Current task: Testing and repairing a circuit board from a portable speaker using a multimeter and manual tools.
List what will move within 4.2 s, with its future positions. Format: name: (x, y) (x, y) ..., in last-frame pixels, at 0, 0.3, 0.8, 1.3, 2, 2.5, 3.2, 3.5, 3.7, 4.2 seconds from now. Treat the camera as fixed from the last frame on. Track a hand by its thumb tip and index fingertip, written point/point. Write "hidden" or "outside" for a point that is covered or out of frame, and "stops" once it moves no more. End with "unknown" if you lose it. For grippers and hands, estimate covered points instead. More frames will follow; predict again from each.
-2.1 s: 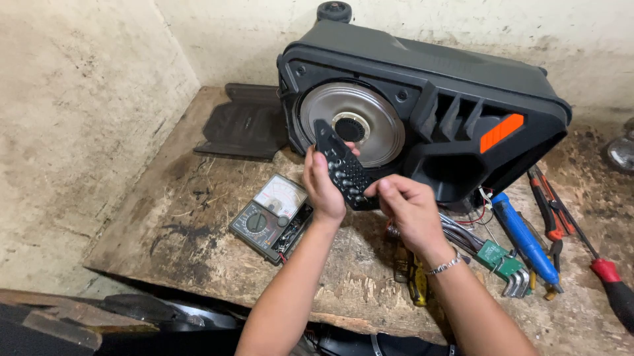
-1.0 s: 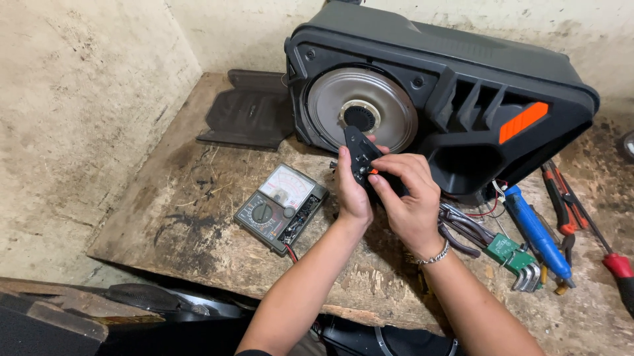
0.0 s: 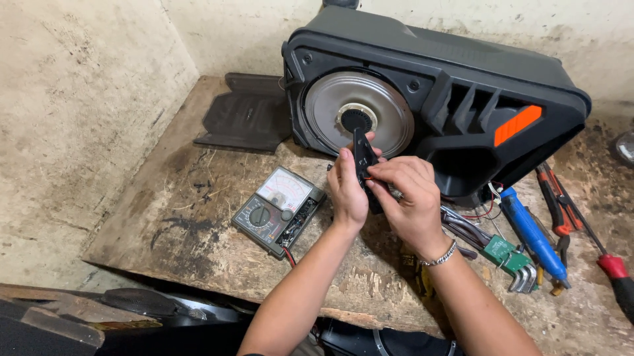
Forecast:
black control panel with green circuit board: (366, 168) (360, 165) (368, 157) (366, 163) (339, 156) (354, 168) (382, 159) (370, 161) (368, 173) (375, 164)
black knob with orange cap: hidden hidden hidden hidden hidden (360, 166) (386, 148) (397, 140) (392, 146) hidden
left hand: (342, 149)/(370, 137) (335, 149)/(367, 139) (349, 142)/(374, 139) (348, 141)/(371, 139) (317, 137)/(353, 133) (342, 132)/(364, 137) (374, 162)/(376, 132) (357, 149)/(374, 135) (362, 155)/(383, 144) (371, 165)/(371, 135)
right hand: (368, 179)/(369, 173) (362, 176)/(363, 172) (368, 169)/(377, 173) (362, 169)/(370, 166) (336, 163)/(350, 165) (351, 169)/(357, 161) (413, 140)/(404, 147) (395, 148)/(402, 133) (389, 151)/(395, 146) (399, 148)/(393, 165)

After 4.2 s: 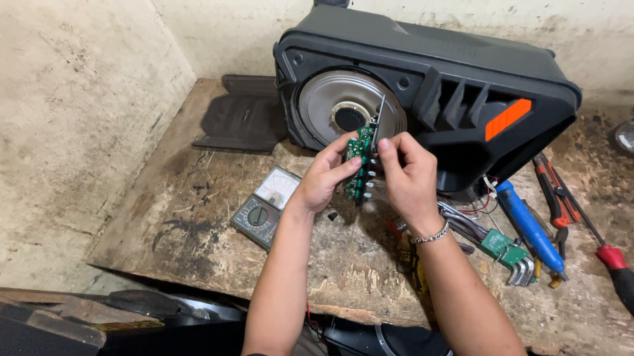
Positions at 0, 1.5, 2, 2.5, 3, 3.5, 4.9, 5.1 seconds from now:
black control panel with green circuit board: (365, 158) (311, 140) (321, 145) (340, 145) (322, 146) (317, 149) (320, 149) (324, 149)
black knob with orange cap: hidden (295, 131) (313, 137) (345, 150) (316, 141) (314, 146) (313, 142) (320, 144)
black knob with orange cap: hidden hidden (366, 153) (357, 156) (347, 160) (338, 163) (352, 160) (350, 159)
left hand: (361, 159)/(361, 130) (271, 133)/(314, 122) (295, 138)/(318, 125) (331, 146)/(343, 126) (299, 141)/(323, 125) (295, 146)/(309, 129) (296, 143)/(314, 129) (304, 145)/(321, 129)
right hand: (386, 141)/(382, 158) (354, 187)/(350, 174) (368, 149)/(354, 146) (345, 158)/(347, 158) (351, 157)/(341, 151) (334, 166)/(336, 162) (343, 161)/(349, 151) (340, 160)/(345, 150)

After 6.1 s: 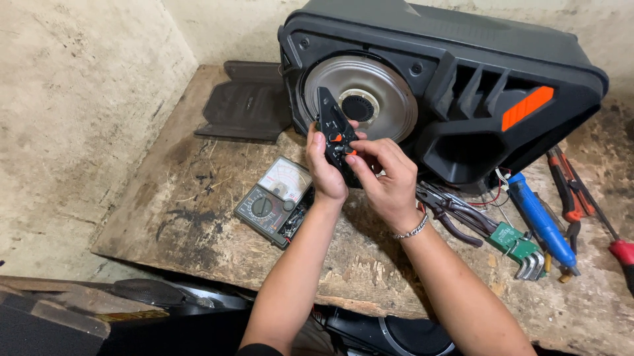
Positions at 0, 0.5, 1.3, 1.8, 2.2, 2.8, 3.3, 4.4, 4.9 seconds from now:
black control panel with green circuit board: (337, 139) (338, 139) (341, 140) (350, 152) (352, 151) (342, 141) (341, 141) (350, 144) (283, 140)
black knob with orange cap: (337, 137) (340, 140) (344, 142) (343, 144) (345, 146) (345, 142) (345, 143) hidden (263, 133)
black knob with orange cap: (352, 152) (350, 152) (350, 152) (349, 152) (348, 152) (347, 152) (350, 153) hidden (276, 140)
left hand: (316, 134)/(333, 122) (308, 129)/(340, 124) (320, 127)/(343, 129) (322, 119)/(345, 129) (328, 123)/(348, 140) (321, 125)/(343, 126) (319, 128)/(341, 128) (330, 128)/(350, 126) (242, 134)/(273, 118)
right hand: (349, 154)/(352, 145) (346, 154)/(347, 145) (346, 157)/(350, 150) (347, 157)/(359, 121) (347, 155)/(357, 124) (347, 154)/(351, 150) (347, 154)/(353, 151) (356, 150)/(358, 151) (350, 180)/(345, 175)

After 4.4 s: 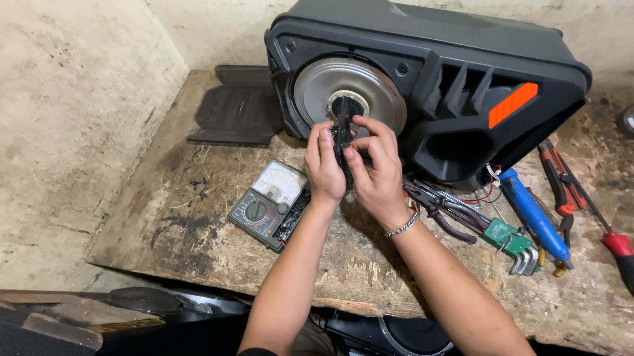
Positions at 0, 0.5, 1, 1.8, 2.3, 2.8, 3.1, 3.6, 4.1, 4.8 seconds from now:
black control panel with green circuit board: (343, 143) (276, 141) (295, 142) (287, 141) (314, 142) (325, 138) (318, 140) stops
black knob with orange cap: hidden (257, 135) (276, 134) (271, 132) (304, 134) (327, 139) (315, 134) stops
black knob with orange cap: hidden (270, 141) (287, 143) (282, 140) (314, 144) (333, 150) (322, 145) stops
black knob with orange cap: hidden hidden hidden (344, 144) (346, 152) (346, 153) (347, 153) (342, 149) (346, 154) (331, 153)
left hand: (322, 128)/(342, 125) (236, 136)/(266, 119) (252, 129)/(297, 120) (245, 132)/(283, 120) (282, 126)/(313, 123) (299, 127)/(320, 126) (290, 126)/(318, 123) stops
right hand: (348, 149)/(350, 150) (345, 180)/(340, 174) (338, 172)/(344, 163) (345, 148)/(349, 141) (350, 153)/(343, 148) (332, 157)/(334, 160) (344, 155)/(340, 130) (337, 153)/(337, 141) (334, 153)/(340, 147) (329, 156)/(328, 144)

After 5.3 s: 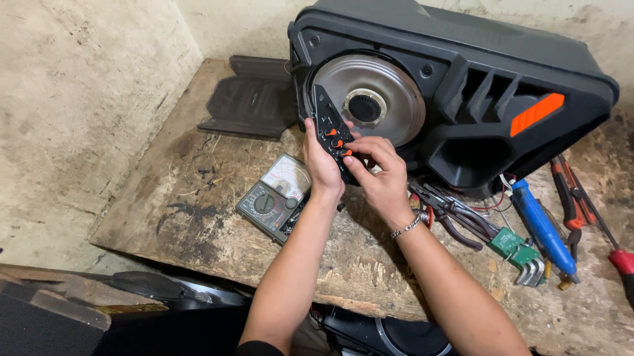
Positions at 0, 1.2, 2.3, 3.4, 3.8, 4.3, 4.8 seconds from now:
black control panel with green circuit board: (334, 137) (345, 142) (296, 137) (316, 139) stops
black knob with orange cap: (332, 132) (337, 142) (276, 129) (302, 129) (309, 130) (310, 130) (316, 131)
black knob with orange cap: (339, 143) (343, 153) (287, 137) (311, 140) (318, 141) (319, 140) (323, 141)
black knob with orange cap: (348, 152) hidden (298, 144) (320, 149) (326, 150) stops
black knob with orange cap: hidden hidden hidden (363, 155) (353, 159) (348, 157) (338, 162)
left hand: (308, 122)/(337, 120) (315, 123)/(338, 127) (255, 124)/(297, 112) (283, 122)/(323, 117) (286, 122)/(332, 120) (286, 121)/(334, 119) (292, 122)/(334, 120)
right hand: (344, 157)/(346, 146) (346, 162)/(358, 127) (354, 177)/(349, 172) (353, 155)/(356, 146) (346, 159)/(347, 146) (348, 157)/(345, 147) (341, 165)/(335, 154)

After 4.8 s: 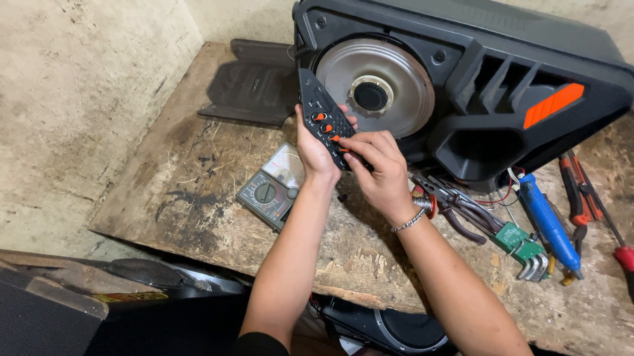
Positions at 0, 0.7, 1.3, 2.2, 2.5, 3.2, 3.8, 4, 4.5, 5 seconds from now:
black control panel with green circuit board: (325, 123) (327, 122) (329, 121) (330, 123) (329, 123) (323, 123) (331, 125) (327, 121) (330, 121) (291, 123)
black knob with orange cap: (320, 117) (322, 117) (325, 117) (324, 118) (324, 118) (317, 120) (321, 124) (318, 118) (326, 119) (267, 118)
black knob with orange cap: (328, 128) (329, 128) (332, 129) (332, 129) (332, 130) (325, 131) (328, 134) (326, 128) (333, 130) (279, 123)
black knob with orange cap: (335, 138) (337, 139) (339, 139) (339, 140) (339, 140) (334, 141) (335, 144) (333, 137) (337, 139) (291, 129)
black knob with orange cap: (344, 149) (343, 148) (345, 149) (349, 150) (347, 151) (343, 149) (340, 147) (339, 147) (343, 147) (302, 135)
left hand: (296, 107)/(339, 106) (298, 107)/(337, 105) (301, 106)/(338, 105) (303, 106)/(341, 107) (304, 109)/(341, 108) (297, 114)/(338, 111) (294, 109)/(344, 108) (296, 109)/(330, 104) (302, 107)/(331, 104) (253, 118)/(285, 101)
right hand: (346, 152)/(341, 141) (344, 152)/(343, 144) (344, 150)/(344, 147) (338, 152)/(349, 145) (337, 153)/(345, 145) (338, 153)/(337, 148) (340, 152)/(351, 126) (340, 149)/(358, 120) (342, 148)/(346, 145) (328, 183)/(336, 178)

